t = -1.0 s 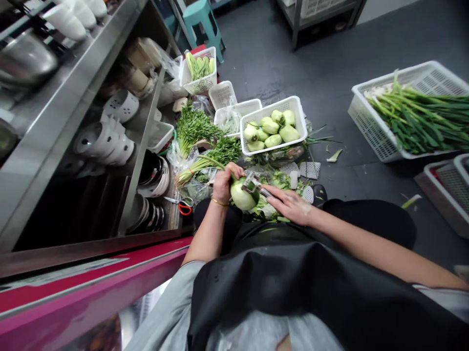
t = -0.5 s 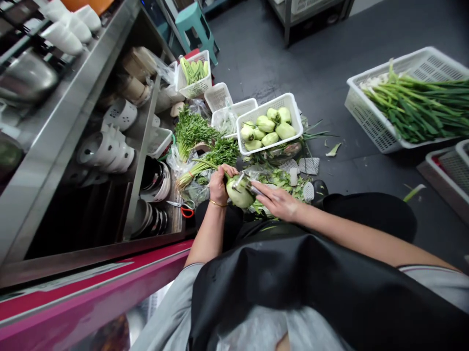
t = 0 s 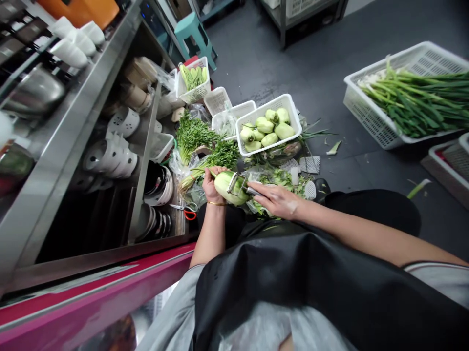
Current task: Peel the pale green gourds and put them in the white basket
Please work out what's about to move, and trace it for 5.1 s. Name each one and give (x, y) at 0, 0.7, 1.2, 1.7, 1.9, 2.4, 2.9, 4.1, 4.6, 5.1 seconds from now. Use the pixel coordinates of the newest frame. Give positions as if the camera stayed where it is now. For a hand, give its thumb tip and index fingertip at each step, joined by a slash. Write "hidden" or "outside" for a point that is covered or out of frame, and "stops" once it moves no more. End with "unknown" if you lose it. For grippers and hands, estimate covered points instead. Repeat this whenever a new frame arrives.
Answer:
pale green gourd with stem: (231, 187) (229, 188) (226, 185) (246, 177) (244, 184) (239, 181) (240, 183) (235, 183) (239, 183) (246, 177)
metal vegetable peeler: (240, 185) (266, 202) (271, 204) (266, 175) (261, 183) (241, 171) (252, 179) (257, 190) (272, 194) (264, 172)
left hand: (204, 167)/(216, 177) (198, 167)/(212, 176) (199, 169)/(212, 177) (228, 165)/(242, 166) (231, 172)/(240, 170) (230, 164)/(236, 167) (230, 165)/(235, 170) (220, 167)/(225, 172) (221, 167)/(226, 174) (227, 171)/(239, 168)
right hand: (263, 200)/(253, 187) (273, 208)/(264, 197) (277, 209)/(270, 200) (253, 191)/(257, 176) (255, 194)/(258, 178) (247, 180)/(251, 181) (260, 190)/(264, 190) (265, 200)/(269, 199) (277, 200)/(279, 201) (253, 187)/(257, 175)

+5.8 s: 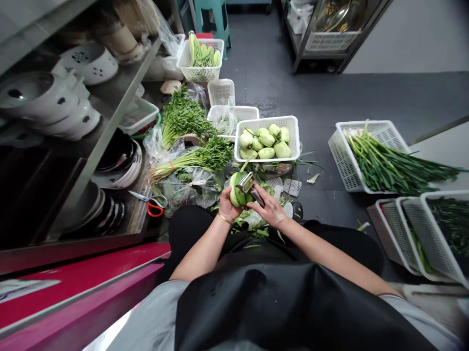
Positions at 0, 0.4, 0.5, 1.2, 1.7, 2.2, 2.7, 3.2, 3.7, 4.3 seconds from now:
pale green gourd with stem: (240, 189) (236, 180) (235, 180) (235, 176) (227, 175) (228, 174) (229, 173) (228, 175) (228, 176) (232, 177)
metal vegetable peeler: (250, 185) (249, 166) (245, 167) (245, 158) (251, 182) (255, 188) (254, 181) (248, 183) (243, 186) (243, 158)
left hand: (233, 187)/(241, 183) (234, 182)/(231, 168) (233, 181)/(230, 167) (227, 177)/(232, 168) (224, 177)/(220, 166) stops
right hand: (249, 204)/(250, 183) (255, 176)/(251, 168) (251, 176)/(246, 172) (249, 167)/(246, 162) (252, 191)/(249, 183) (257, 199)/(254, 192) (259, 195)/(258, 186) (254, 198)/(252, 191) (251, 201)/(250, 190) (250, 170)/(245, 160)

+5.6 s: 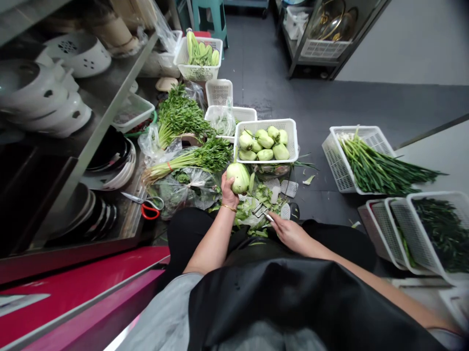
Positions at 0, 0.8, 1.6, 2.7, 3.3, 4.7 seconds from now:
pale green gourd with stem: (237, 178) (239, 180) (246, 183) (237, 178) (234, 177) (240, 181)
metal vegetable peeler: (263, 213) (253, 164) (259, 191) (248, 182) (253, 200) (266, 219)
left hand: (232, 178)/(231, 170) (231, 177)/(239, 171) (239, 180)/(244, 174) (230, 176)/(232, 169) stops
right hand: (272, 218)/(265, 209) (261, 177)/(254, 172) (269, 201)/(262, 192) (257, 197)/(255, 184) (262, 210)/(256, 198) (277, 222)/(270, 214)

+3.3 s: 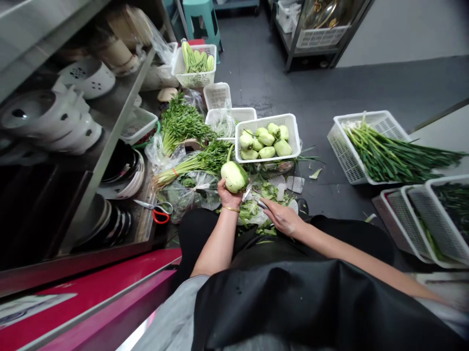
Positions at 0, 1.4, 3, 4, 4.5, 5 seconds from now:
metal vegetable peeler: (254, 198) (268, 216) (269, 194) (266, 189) (262, 191) (269, 199)
right hand: (264, 207)/(258, 196) (279, 218)/(273, 211) (278, 209)/(273, 199) (276, 204)/(268, 195) (273, 203)/(264, 195) (278, 202)/(268, 194)

